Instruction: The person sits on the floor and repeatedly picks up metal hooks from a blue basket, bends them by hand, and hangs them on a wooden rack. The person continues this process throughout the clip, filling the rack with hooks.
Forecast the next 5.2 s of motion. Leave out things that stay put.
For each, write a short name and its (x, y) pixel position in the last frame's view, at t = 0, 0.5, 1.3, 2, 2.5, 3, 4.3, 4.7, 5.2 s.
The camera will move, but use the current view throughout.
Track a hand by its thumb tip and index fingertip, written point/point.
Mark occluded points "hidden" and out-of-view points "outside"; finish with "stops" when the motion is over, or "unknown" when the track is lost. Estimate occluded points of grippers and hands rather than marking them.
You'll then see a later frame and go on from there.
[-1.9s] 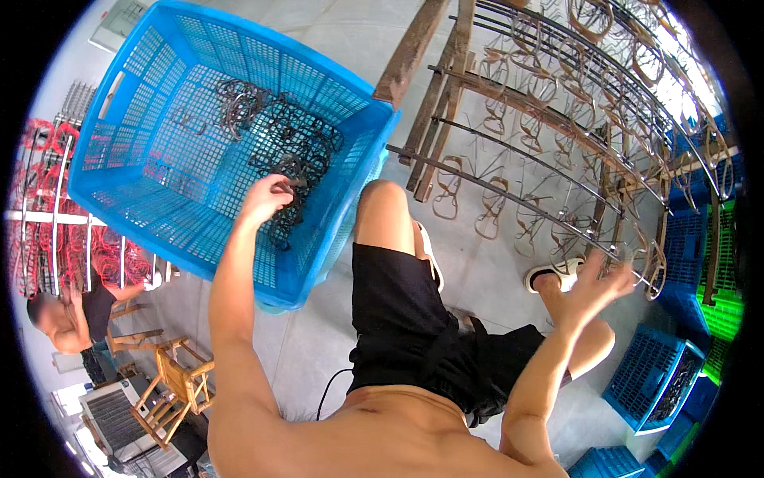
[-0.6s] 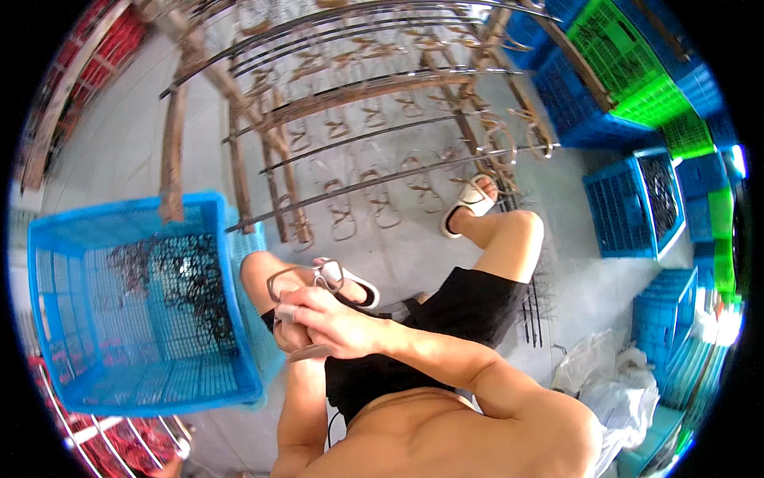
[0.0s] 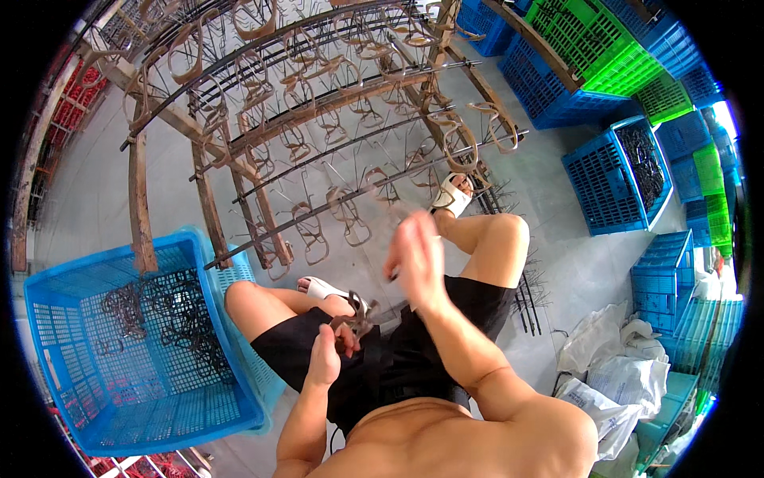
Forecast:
brown eyeglass frame: (400, 245) (414, 157) (404, 161) stops
brown eyeglass frame: (356, 323) (346, 322) (332, 310) (339, 305) (346, 214) (370, 166) (348, 178) stops
brown eyeglass frame: (356, 323) (346, 322) (332, 309) (339, 334) (331, 317) (308, 309) (326, 297) (323, 306) (315, 234)
left hand: (331, 325)/(346, 347) (329, 331)/(331, 325) (320, 321)/(326, 322) (323, 337)/(348, 335) (279, 339)/(299, 325) (293, 335)/(295, 328) (305, 314)/(310, 307) (284, 307)/(291, 303) (290, 264)/(287, 250)
right hand: (408, 224)/(400, 239) (428, 140)/(419, 150) (405, 150)/(403, 153) (344, 267)/(366, 224) (361, 201)/(355, 208) (378, 166)/(370, 176) (353, 171)/(351, 178) (357, 213)/(372, 180) (330, 225)/(328, 211)

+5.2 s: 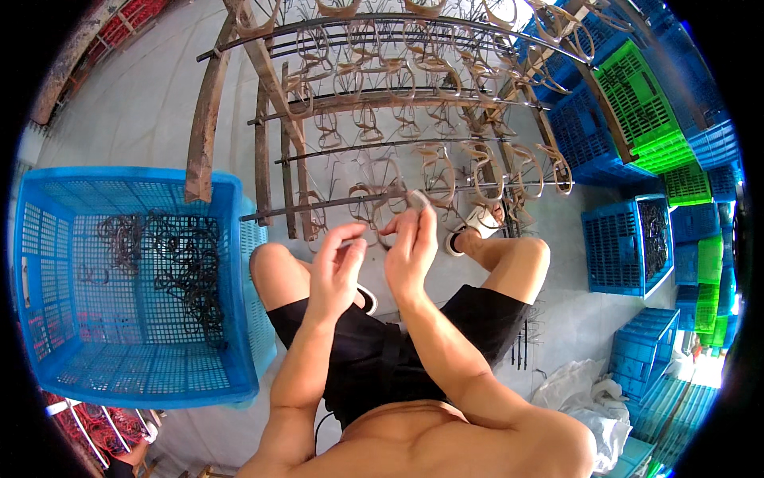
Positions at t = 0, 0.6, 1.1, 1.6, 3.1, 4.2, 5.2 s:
brown eyeglass frame: (392, 217) (389, 179) (369, 177) (370, 179) (374, 182) (374, 182) (367, 197)
brown eyeglass frame: hidden hidden (193, 256) (225, 252) (282, 224) (315, 188) (308, 211)
left hand: (355, 241)/(354, 225) (219, 293)/(209, 285) (183, 252)/(186, 249) (227, 270)/(229, 260) (264, 213)/(260, 201) (298, 200)/(305, 203) (274, 218)/(266, 211)
right hand: (406, 214)/(406, 199) (407, 181)/(398, 192) (379, 179)/(375, 189) (385, 182)/(377, 187) (337, 229)/(339, 229) (320, 193)/(319, 201) (561, 194)/(567, 177)

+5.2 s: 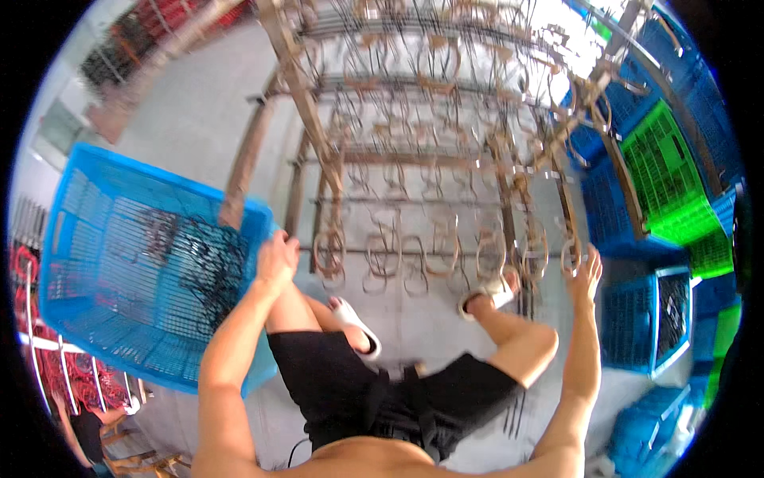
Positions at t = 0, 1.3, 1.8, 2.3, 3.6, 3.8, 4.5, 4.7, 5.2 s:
black metal rod with wire prongs: hidden hidden (446, 206) (425, 208) (435, 248) stops

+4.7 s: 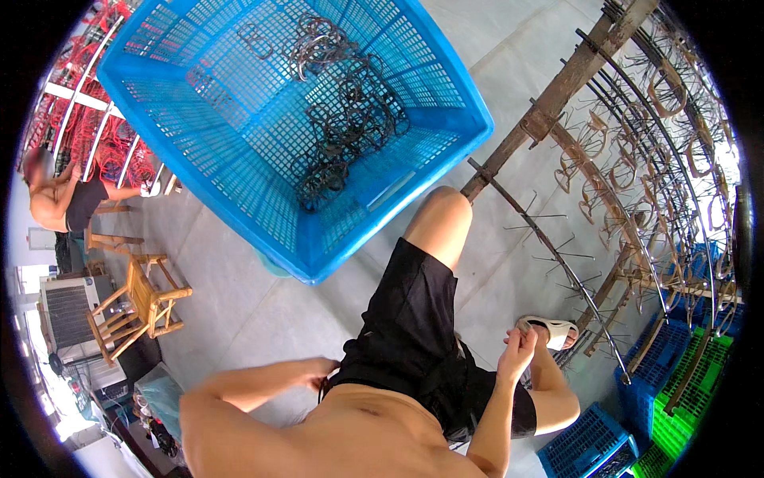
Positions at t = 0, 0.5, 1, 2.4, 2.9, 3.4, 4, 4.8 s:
brown eyeglass frame: hidden hidden (455, 272) (632, 361) (630, 359) (630, 354) (636, 365) (636, 365)
brown eyeglass frame: hidden hidden hidden hidden hidden (346, 137) (529, 354) (556, 347)
brown eyeglass frame: hidden hidden hidden hidden hidden (347, 138) (508, 360) (528, 355)
left hand: (345, 361)/(346, 370) (318, 188)/(318, 186) (432, 263)/(439, 257) (357, 149)/(357, 150) (340, 147)/(340, 141) (334, 131)/(332, 118) (510, 341)/(525, 345) (528, 345)/(531, 338)
right hand: (516, 332)/(519, 328) (503, 325)/(505, 326) (462, 282)/(470, 253) (631, 375)/(627, 373) (629, 376)/(628, 371) (629, 363)/(625, 358) (601, 368)/(615, 364) (554, 364)/(551, 351)

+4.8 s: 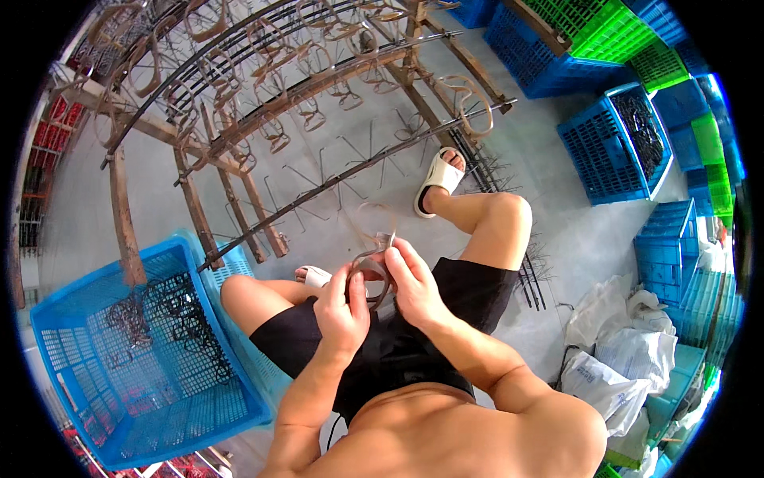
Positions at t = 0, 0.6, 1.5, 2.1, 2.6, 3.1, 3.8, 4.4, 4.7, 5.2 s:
brown eyeglass frame: (374, 239) (425, 118) (417, 116) (414, 120) stops
brown eyeglass frame: (368, 277) (338, 283) (332, 275) (324, 271) (326, 268) (390, 201) (369, 144) (340, 154) (373, 143) (367, 150)
left hand: (353, 277)/(351, 268) (337, 294)/(334, 285) (337, 290)/(333, 284) (340, 286)/(336, 280) (342, 285)/(331, 278) (352, 271)/(344, 260) (356, 330)/(353, 321) (234, 346)/(229, 350) (231, 335)/(222, 336) (197, 345)/(189, 347)
right hand: (393, 245)/(383, 240) (443, 116)/(435, 121) (438, 112)/(426, 118) (426, 118)/(421, 122) (430, 117)/(425, 121) (388, 197)/(380, 189) (379, 135)/(373, 146) (362, 141)/(362, 153) (382, 130)/(381, 144) (285, 261)/(284, 244)

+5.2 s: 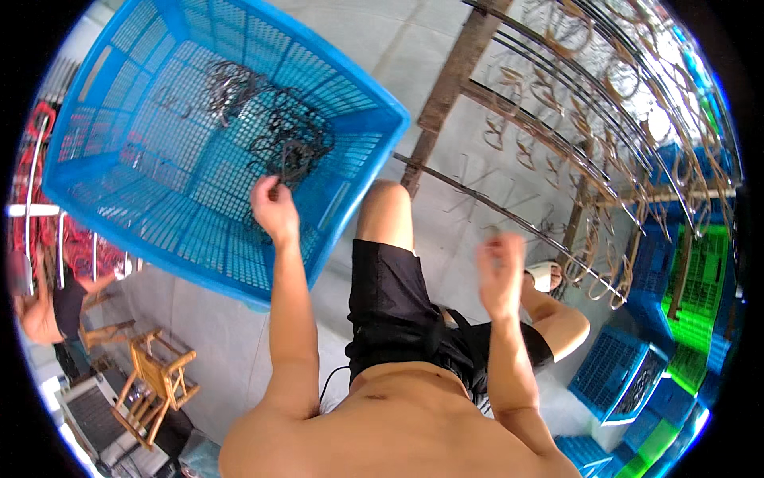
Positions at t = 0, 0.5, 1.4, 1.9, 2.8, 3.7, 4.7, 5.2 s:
brown eyeglass frame: (290, 165) (347, 229) (447, 243) (469, 254) (555, 241) (550, 226) (551, 225) (566, 239)
brown eyeglass frame: (290, 165) (345, 237) (406, 266) (454, 336) (453, 261) (463, 265) (459, 263) (476, 283)
left hand: (281, 187)/(270, 179) (383, 275)/(392, 267) (382, 269)/(382, 265) (446, 298)/(442, 294) (438, 256)/(436, 265) (441, 259)/(439, 269) (438, 262)/(439, 269) (465, 252)/(463, 264)
right hand: (486, 248)/(497, 238) (358, 228)/(362, 225) (447, 228)/(463, 219) (480, 272)/(493, 252) (554, 238)/(550, 237) (554, 233)/(546, 227) (552, 225)/(544, 227) (502, 289)/(517, 267)

